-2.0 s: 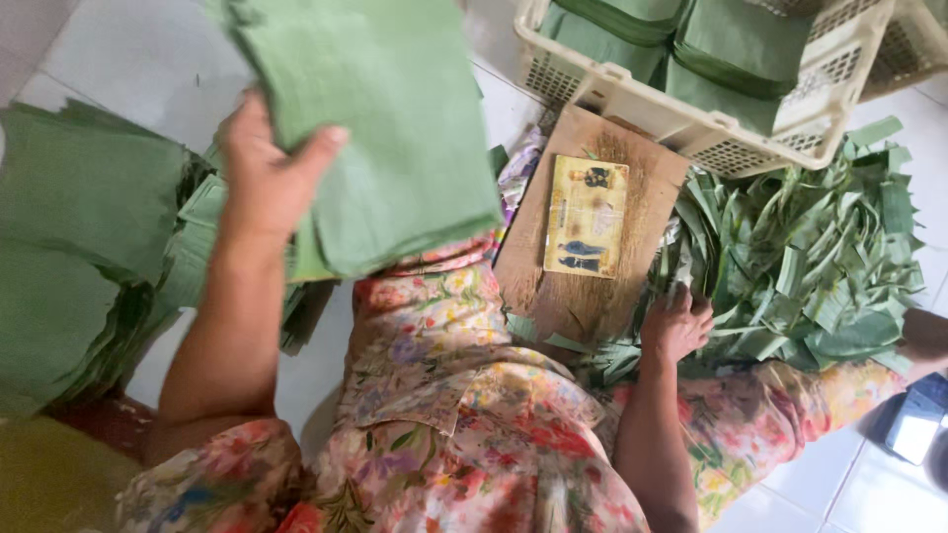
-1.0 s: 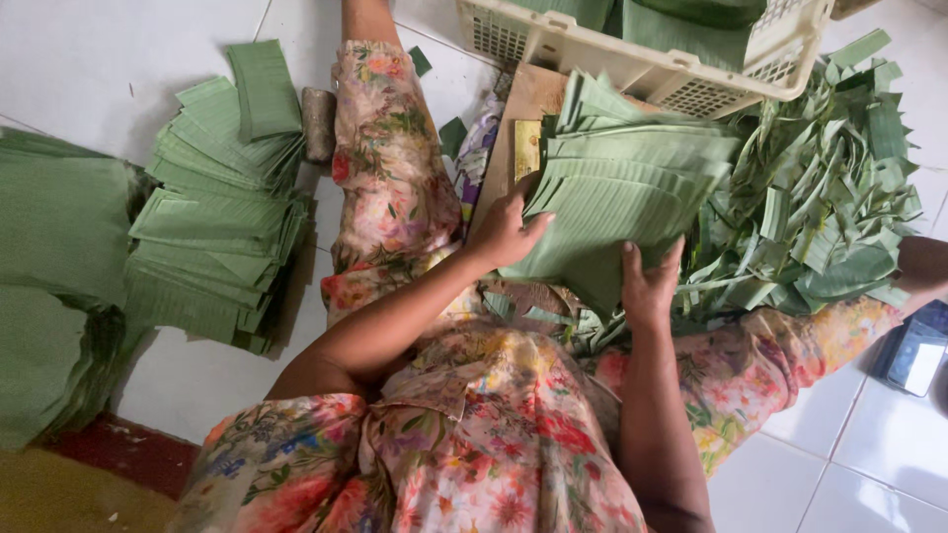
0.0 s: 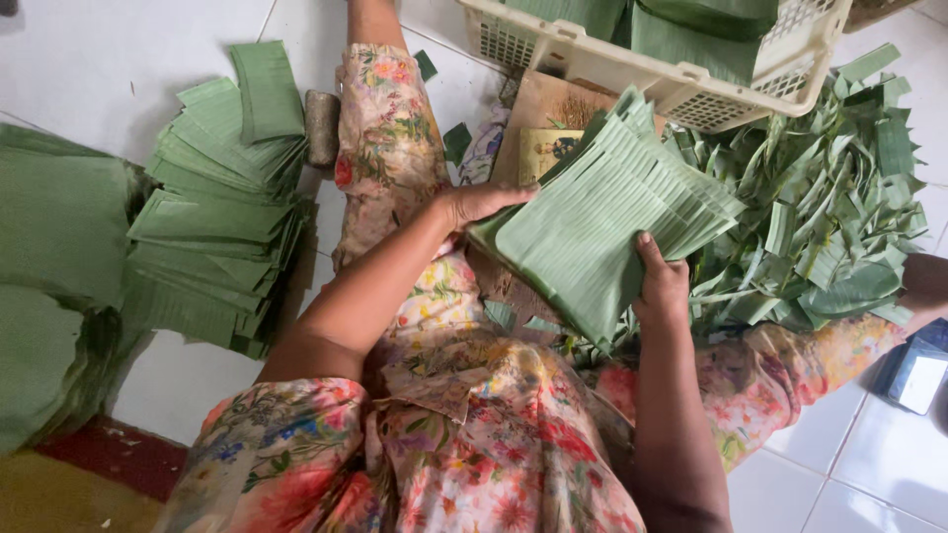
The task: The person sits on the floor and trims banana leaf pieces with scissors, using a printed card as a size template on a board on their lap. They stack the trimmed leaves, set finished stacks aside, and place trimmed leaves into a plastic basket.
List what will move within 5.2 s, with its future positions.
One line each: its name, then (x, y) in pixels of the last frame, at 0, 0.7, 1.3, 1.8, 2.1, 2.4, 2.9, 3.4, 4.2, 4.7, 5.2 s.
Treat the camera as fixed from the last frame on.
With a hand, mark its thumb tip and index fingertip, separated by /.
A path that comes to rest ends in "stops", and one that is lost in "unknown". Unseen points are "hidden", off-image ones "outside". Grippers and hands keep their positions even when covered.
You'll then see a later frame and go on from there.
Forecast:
stack of banana leaf sheets: (604, 222) (564, 172) (564, 177) (564, 186) (567, 190) (612, 184) (611, 187) (614, 188) (615, 180) stops
yellow printed card: (545, 155) hidden hidden (571, 293) (641, 314) (542, 162) (557, 175) (557, 175) (561, 177) stops
silver and red utility knife: hidden (660, 267) (660, 267) (660, 267) (660, 267) (660, 267) (660, 267) (660, 267) (662, 261) (659, 255) (643, 253)
left hand: (535, 182)/(547, 202) (504, 146)/(491, 139) (506, 150)/(491, 136) (510, 161)/(494, 143) (508, 164)/(491, 145) (502, 172)/(484, 157) (496, 177)/(482, 161) (497, 176)/(481, 161) (534, 194)/(516, 137) (558, 235)/(570, 154) (552, 231)/(566, 160)
right hand: (641, 234)/(637, 228) (591, 190)/(576, 189) (576, 258)/(597, 237) (635, 349)/(629, 354) (735, 397)/(722, 400) (600, 243)/(602, 229) (599, 246)/(606, 229) (599, 244)/(609, 227) (668, 267)/(669, 257) (647, 265)/(675, 243) (629, 257)/(662, 225)

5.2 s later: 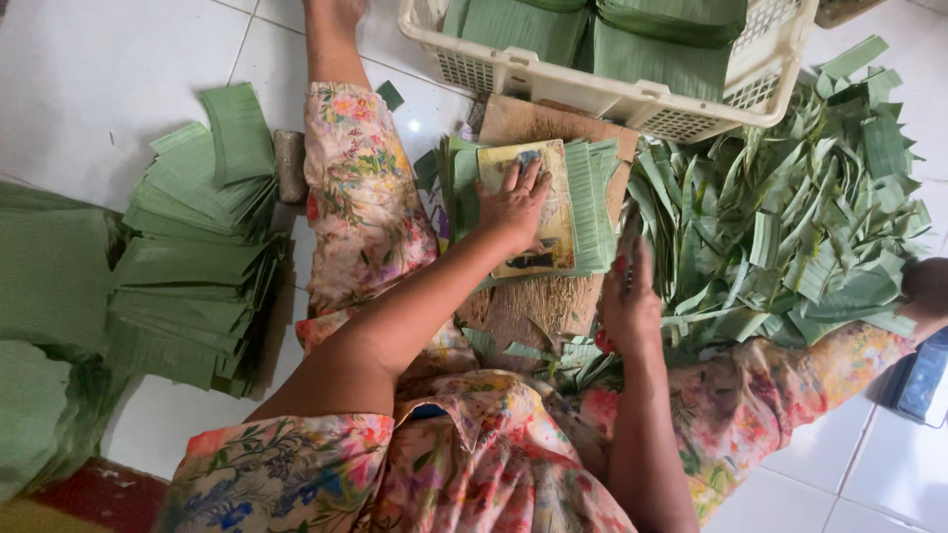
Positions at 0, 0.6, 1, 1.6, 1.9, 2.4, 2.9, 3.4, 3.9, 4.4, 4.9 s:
silver and red utility knife: (625, 269) (609, 294) (612, 283) (624, 289) (625, 287) (631, 284) (637, 287) (632, 282) (529, 320) (572, 321) (535, 342)
grey cylindrical sharpening stone: (290, 166) (290, 166) (299, 145) (291, 155) (253, 86) (216, 129) (313, 135) (261, 119) (500, 266) (503, 279) (512, 283)
red box cutter: hidden (250, 156) (250, 156) (250, 156) (250, 156) (250, 156) (274, 167) (289, 174) (265, 153) stops
left hand: (535, 250)/(545, 177) (504, 204)/(497, 155) (311, 163)/(291, 139) (307, 146)/(275, 138) (224, 61)/(250, 64) (177, 97)/(209, 103) (294, 100)/(321, 105) (244, 97)/(268, 91) (489, 236)/(508, 250) (494, 250)/(511, 266) (500, 255)/(515, 271)
right hand: (612, 274)/(645, 240) (608, 287)/(627, 257) (600, 291)/(618, 262) (612, 295)/(628, 270) (615, 292)/(631, 269) (624, 289)/(633, 272) (625, 291)/(638, 268) (622, 288)/(637, 260) (534, 341)/(538, 301) (555, 343)/(555, 302) (553, 351)/(554, 310)

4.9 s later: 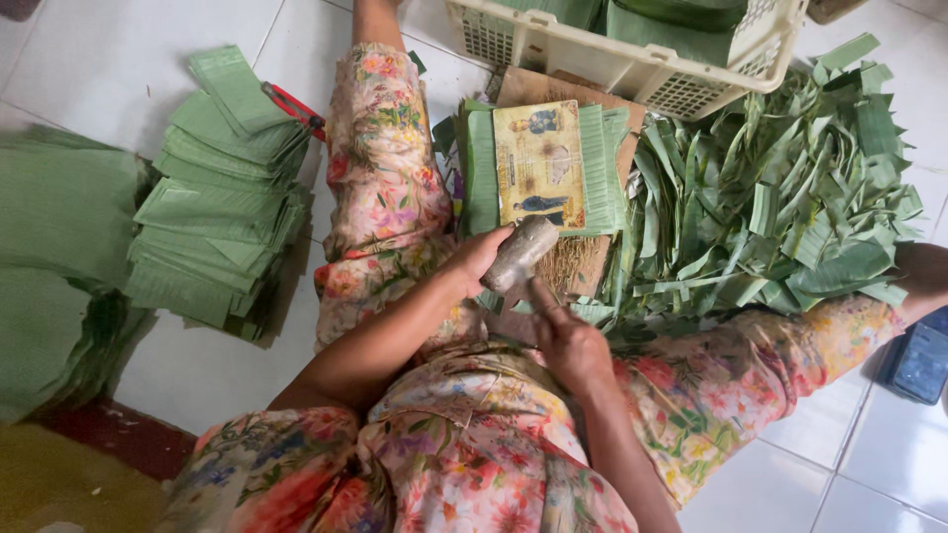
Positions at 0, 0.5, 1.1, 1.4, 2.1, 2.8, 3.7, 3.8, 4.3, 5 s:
silver and red utility knife: (542, 301) (548, 293) (565, 249) (569, 245) (583, 228) (552, 223) (570, 212) (541, 234) (586, 211) (512, 272)
grey cylindrical sharpening stone: (520, 253) (529, 247) (558, 197) (551, 200) (525, 204) (522, 183) (486, 208) (485, 212) (492, 215) (513, 225)
left hand: (509, 229)/(523, 246) (518, 219)/(535, 233) (545, 168)/(563, 182) (538, 168)/(555, 182) (515, 172)/(536, 185) (504, 147)/(527, 155) (473, 180)/(496, 185) (474, 180)/(498, 187) (483, 182)/(506, 190) (497, 196)/(517, 205)
right hand: (558, 311)/(562, 270) (566, 305)/(565, 264) (589, 261)/(594, 220) (588, 258)/(592, 215) (572, 259)/(574, 220) (571, 240)/(571, 199) (552, 259)/(552, 216) (547, 260)/(547, 219) (559, 257)/(561, 216) (557, 278)/(555, 238)

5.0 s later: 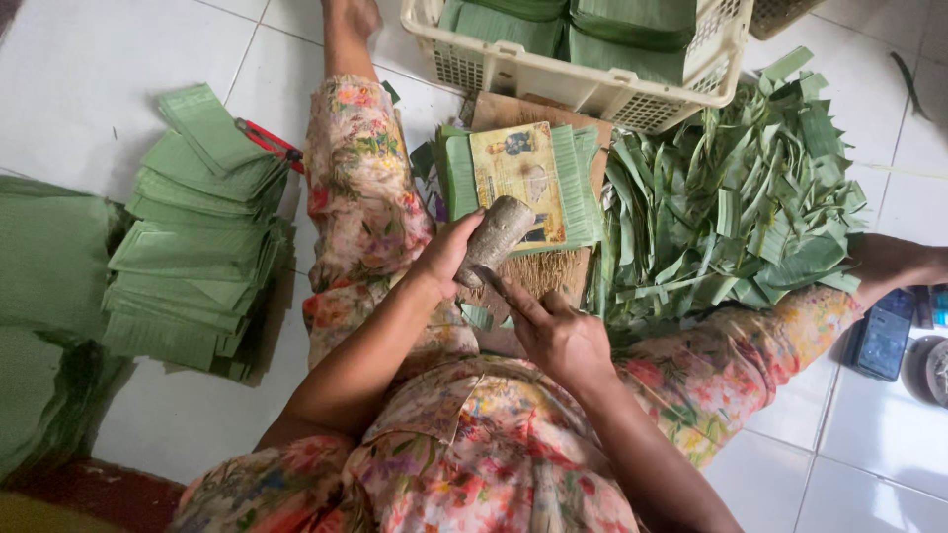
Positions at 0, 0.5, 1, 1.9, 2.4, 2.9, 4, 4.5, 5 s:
silver and red utility knife: (499, 287) (548, 255) (554, 230) (542, 226) (561, 210) (529, 243) (517, 300) (515, 303) (523, 301)
grey cylindrical sharpening stone: (495, 241) (478, 245) (480, 236) (479, 230) (480, 225) (487, 224) (296, 115) (294, 133) (294, 133)
left hand: (478, 215)/(497, 222) (468, 217)/(487, 226) (469, 210)/(489, 219) (468, 202)/(489, 209) (471, 199)/(492, 206) (471, 195)/(491, 200) (310, 113)/(267, 80) (391, 137)/(383, 108) (625, 472)/(673, 473)
right hand: (542, 290)/(537, 252) (542, 283)/(535, 246) (538, 278)/(534, 239) (535, 267)/(533, 228) (545, 261)/(544, 220) (539, 264)/(537, 227) (534, 312)/(533, 287) (529, 319)/(526, 290) (535, 316)/(538, 296)

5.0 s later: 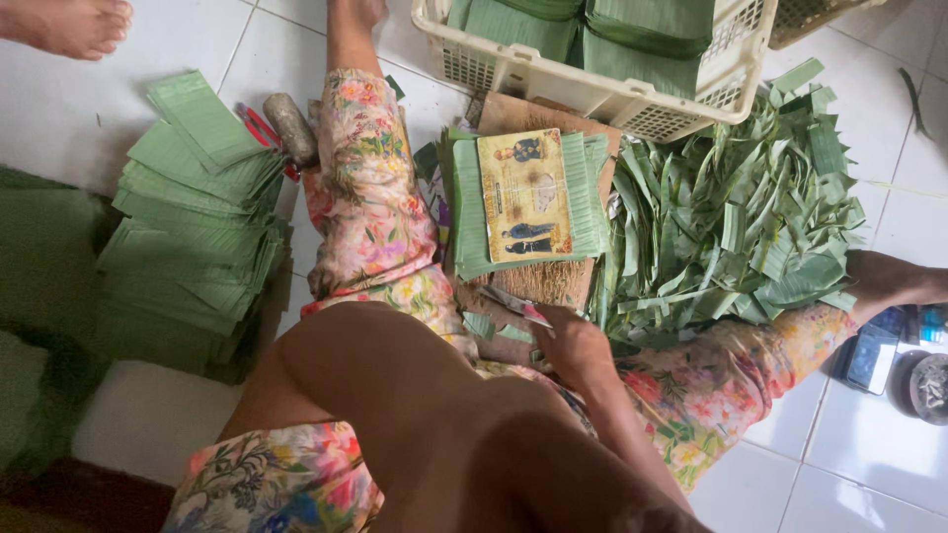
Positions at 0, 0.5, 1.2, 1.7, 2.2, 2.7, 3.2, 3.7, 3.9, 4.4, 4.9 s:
silver and red utility knife: (526, 311) (555, 316) (555, 316) (555, 316) (555, 316) (522, 321) (609, 239) (569, 179) (567, 177) (564, 177) (567, 206)
left hand: outside outside outside outside outside (528, 221)/(538, 181) (522, 230)/(532, 175) (523, 242)/(534, 180) (523, 234)/(537, 179) (526, 237)/(538, 183) (529, 253)/(538, 184)
right hand: (536, 323)/(539, 303) (748, 346)/(755, 331) (804, 361)/(813, 340) (806, 382)/(819, 359) (755, 386)/(762, 364) (541, 339)/(542, 316) (599, 266)/(626, 229) (572, 223)/(574, 175) (571, 220)/(571, 175) (578, 217)/(569, 180) (578, 247)/(573, 200)

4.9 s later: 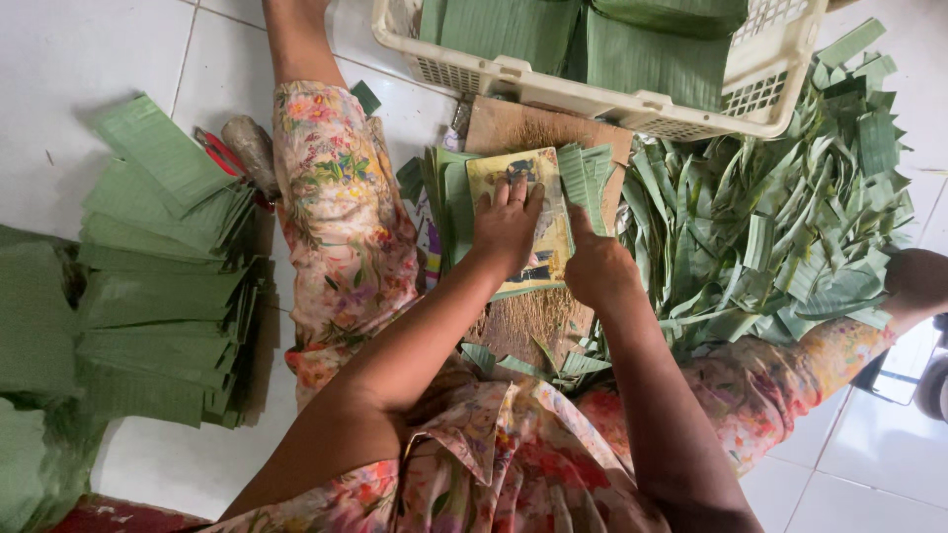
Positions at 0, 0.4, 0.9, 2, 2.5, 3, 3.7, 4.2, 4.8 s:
silver and red utility knife: (570, 215) (577, 262) (572, 307) (602, 207) (558, 172) (569, 241) (598, 288) (570, 245) (563, 185)
left hand: (531, 258)/(538, 183) (522, 237)/(538, 177) (523, 256)/(533, 182) (523, 258)/(523, 182) (523, 263)/(524, 184) (511, 233)/(522, 178) (522, 257)/(521, 180) (517, 246)/(523, 180) (523, 259)/(523, 183)
right hand: (584, 258)/(578, 202) (587, 312)/(586, 252) (577, 364)/(583, 306) (595, 255)/(609, 200) (565, 223)/(562, 169) (574, 292)/(571, 235) (596, 330)/(609, 281) (567, 282)/(577, 233) (567, 232)/(568, 178)

